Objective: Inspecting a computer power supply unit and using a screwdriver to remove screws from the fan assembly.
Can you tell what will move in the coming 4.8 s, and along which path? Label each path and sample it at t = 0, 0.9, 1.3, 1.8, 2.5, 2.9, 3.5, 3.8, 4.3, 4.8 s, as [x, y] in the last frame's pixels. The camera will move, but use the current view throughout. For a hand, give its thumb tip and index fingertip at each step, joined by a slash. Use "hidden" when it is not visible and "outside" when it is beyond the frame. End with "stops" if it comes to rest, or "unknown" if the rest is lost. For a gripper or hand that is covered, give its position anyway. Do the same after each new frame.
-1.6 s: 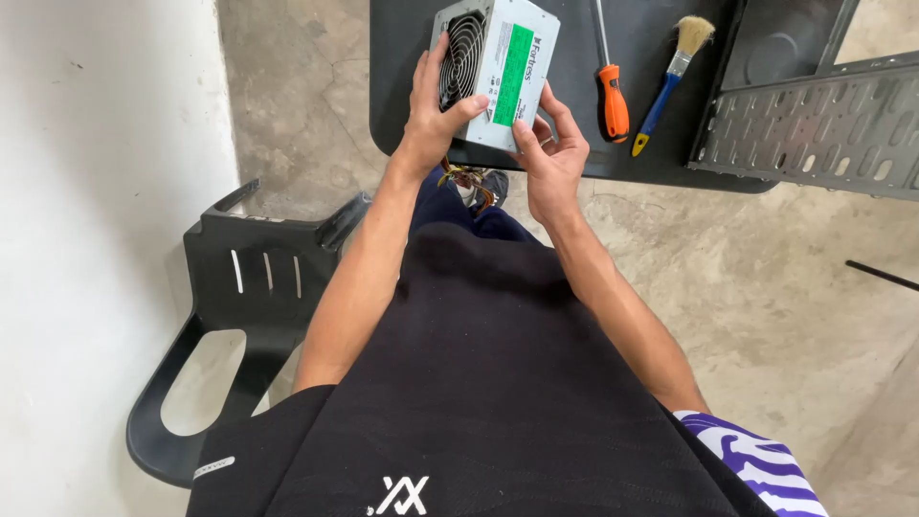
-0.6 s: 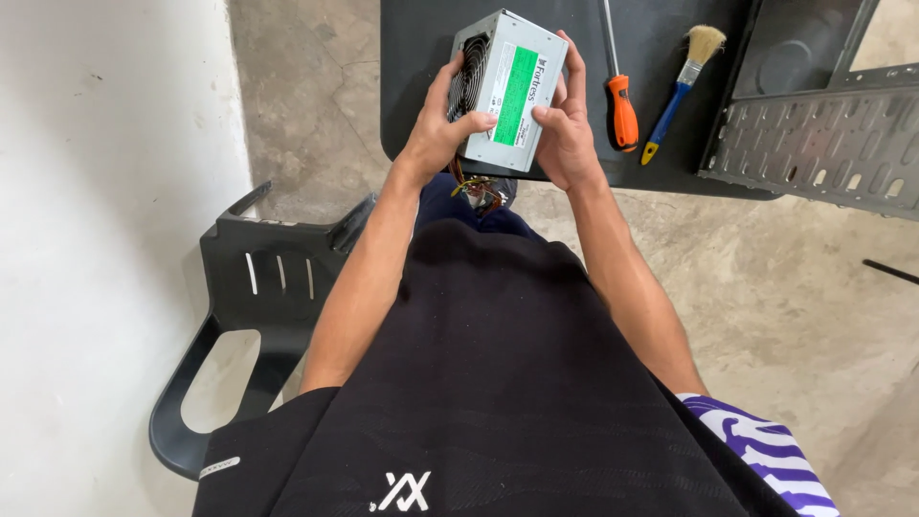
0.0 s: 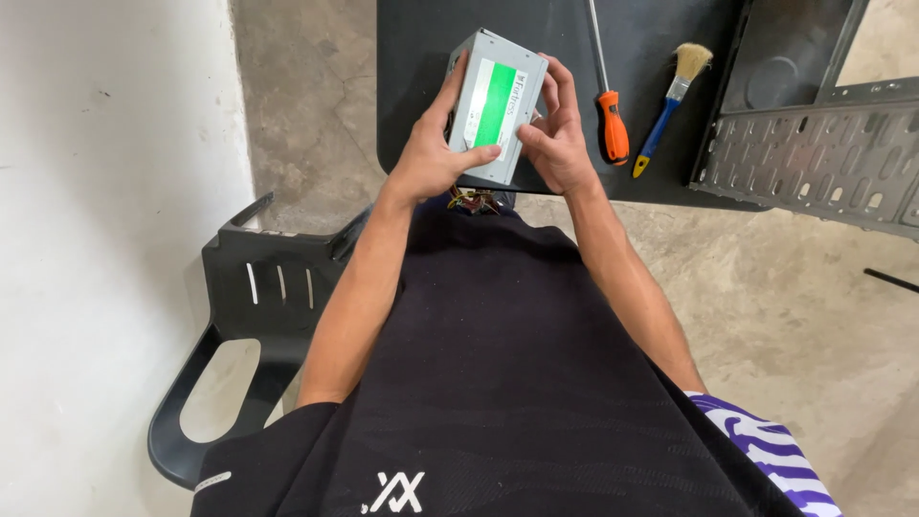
grey power supply unit: [492, 106] [486, 105] [484, 105] [486, 106] [497, 109] [533, 125] [555, 154] [553, 172] [540, 157] [527, 131]
left hand: [498, 150]/[464, 53] [479, 135]/[459, 51] [476, 136]/[456, 52] [482, 139]/[459, 48] [508, 155]/[470, 57] [477, 114]/[469, 91] [498, 163]/[477, 91] [512, 223]/[468, 84] [485, 159]/[484, 63] [474, 111]/[476, 37]
right hand: [519, 127]/[541, 59] [512, 131]/[531, 63] [508, 127]/[531, 65] [506, 131]/[533, 59] [522, 127]/[546, 57] [561, 133]/[577, 109] [604, 168]/[633, 87] [613, 166]/[651, 81] [609, 139]/[630, 103] [594, 95]/[600, 64]

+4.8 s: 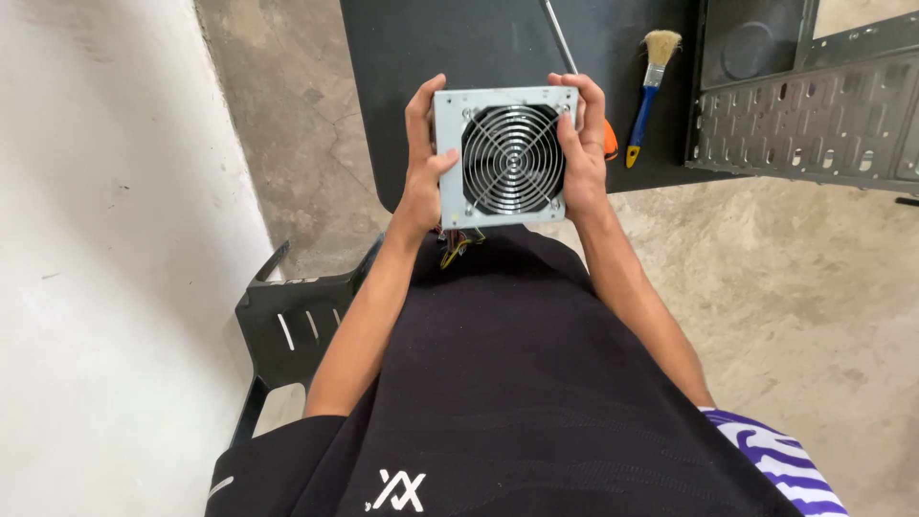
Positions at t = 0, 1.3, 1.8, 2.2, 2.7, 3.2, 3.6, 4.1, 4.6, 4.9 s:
grey power supply unit: [507, 158] [503, 131] [494, 131] [494, 130] [495, 134] [498, 130] [511, 127] [505, 129] [495, 134] [490, 141]
left hand: [454, 151]/[442, 84] [478, 189]/[470, 74] [482, 146]/[441, 107] [471, 139]/[437, 114] [455, 105]/[451, 84] [461, 159]/[442, 139] [478, 175]/[437, 151] [494, 183]/[442, 156] [451, 144]/[443, 137] [443, 151]/[443, 128]
right hand: [563, 112]/[563, 83] [528, 194]/[527, 73] [518, 132]/[527, 101] [528, 129]/[527, 116] [537, 124]/[536, 105] [537, 121]/[534, 102] [568, 113]/[569, 96] [558, 111]/[554, 93] [542, 118]/[528, 108] [528, 126]/[522, 99]

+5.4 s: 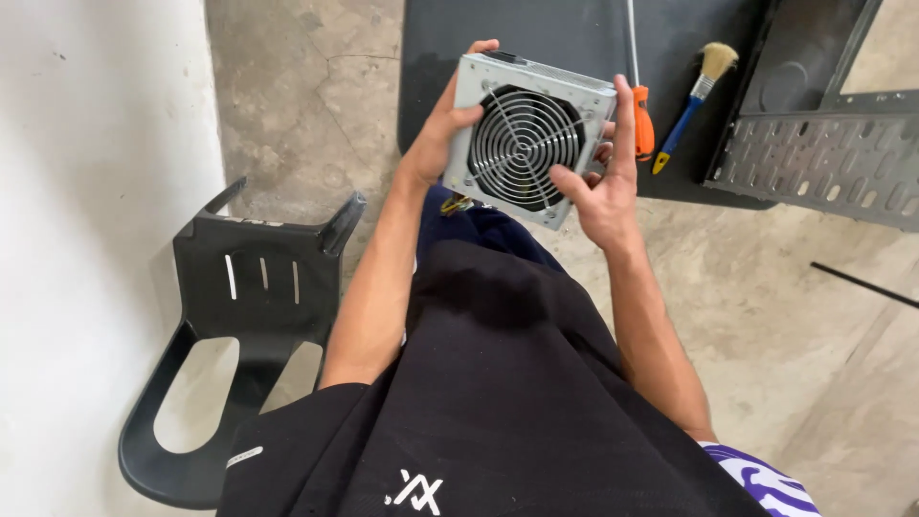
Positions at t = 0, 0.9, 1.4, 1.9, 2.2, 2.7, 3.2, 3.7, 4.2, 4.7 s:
grey power supply unit: [527, 141] [545, 142] [559, 134] [560, 112] [550, 99] [540, 72] [540, 75] [538, 78] [549, 67] [547, 73]
left hand: [486, 108]/[497, 42] [497, 92]/[530, 52] [509, 78]/[538, 33] [533, 55]/[545, 4] [528, 46]/[527, 9] [508, 21]/outside [520, 38]/outside [519, 36]/outside [495, 125]/outside [497, 133]/outside
right hand: [555, 166]/[624, 85] [565, 206]/[643, 97] [566, 159]/[623, 108] [593, 112]/[660, 37] [620, 77]/[642, 38] [590, 70]/[633, 33] [590, 64]/[606, 30] [582, 71]/[585, 50] [543, 154]/[606, 3] [559, 136]/[607, 5]

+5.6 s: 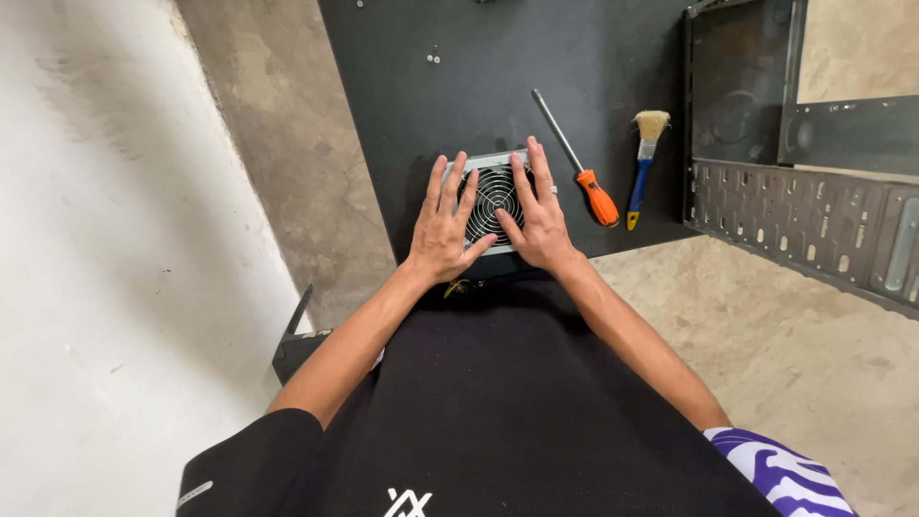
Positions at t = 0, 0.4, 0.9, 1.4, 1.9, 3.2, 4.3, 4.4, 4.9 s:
orange-handled long screwdriver: [576, 161] [577, 163] [590, 149] [545, 235] [547, 267] [533, 191] [467, 160] [457, 166] [442, 170]
small silver screw: [429, 59] [429, 59] [436, 111] [445, 177] [427, 226] [435, 195] hidden hidden hidden
left hand: [500, 232]/[480, 170] [427, 74]/[425, 56] [419, 53]/[421, 58] [435, 183]/[445, 181] [420, 229]/[428, 225] [461, 201]/[452, 172] [460, 181]/[450, 168] [451, 171]/[446, 167] [456, 170]/[448, 161]
right hand: [495, 208]/[511, 156] [583, 192]/[600, 167] [604, 192]/[610, 175] [585, 274]/[582, 250] [587, 310]/[582, 288] [566, 217]/[548, 199] [469, 176]/[472, 155] [476, 180]/[466, 157] [399, 169]/[466, 164]

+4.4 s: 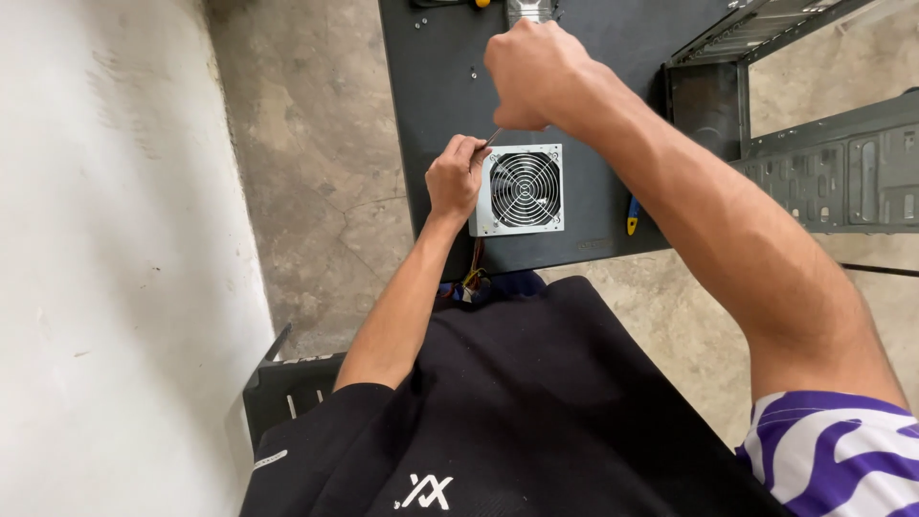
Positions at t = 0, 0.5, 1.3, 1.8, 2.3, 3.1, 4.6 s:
left hand: [488, 146]/[482, 146] [491, 147]/[484, 140] [485, 148]/[480, 148] [487, 147]/[487, 144] [488, 145]/[486, 151] [495, 149]/[509, 133] [490, 240]/[480, 139]
right hand: [532, 114]/[522, 101] [472, 94]/[530, 93] [497, 102]/[455, 100] [500, 115]/[503, 81] [479, 132]/[502, 103] [495, 124]/[523, 100] [488, 111]/[508, 117]

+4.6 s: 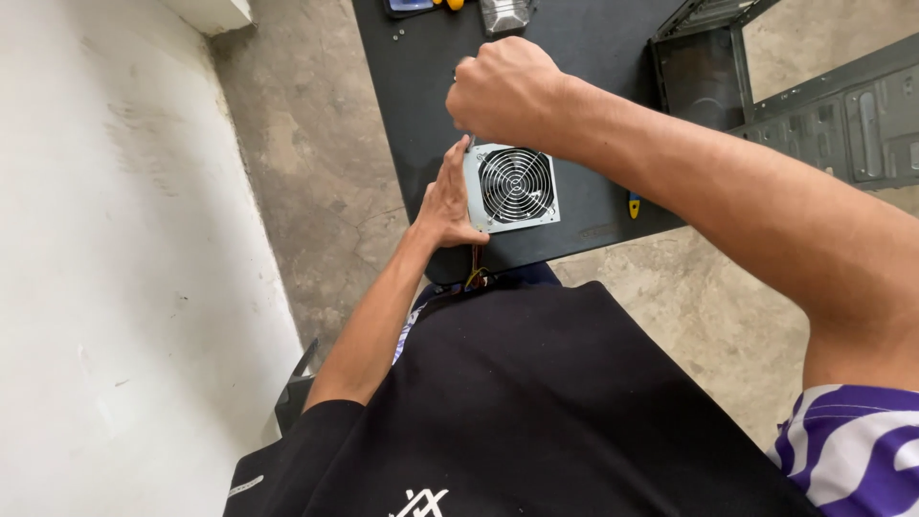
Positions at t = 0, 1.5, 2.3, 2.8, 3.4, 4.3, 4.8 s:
orange-handled long screwdriver: [474, 115] [481, 111] [479, 112] [484, 120] [462, 101] [510, 122] [593, 94]
small silver screw: [454, 79] [454, 79] [454, 79] [454, 79] [454, 79] [475, 96] [489, 107]
left hand: [488, 238]/[465, 139] [493, 239]/[454, 145] [494, 239]/[456, 144] [472, 150]/[475, 146] [471, 145]/[473, 138] [460, 86]/[454, 80] [479, 96]/[483, 98]
right hand: [464, 111]/[484, 114] [500, 121]/[495, 123] [481, 118]/[480, 132] [475, 132]/[498, 125] [470, 93]/[455, 76] [490, 130]/[505, 105] [617, 105]/[636, 82]

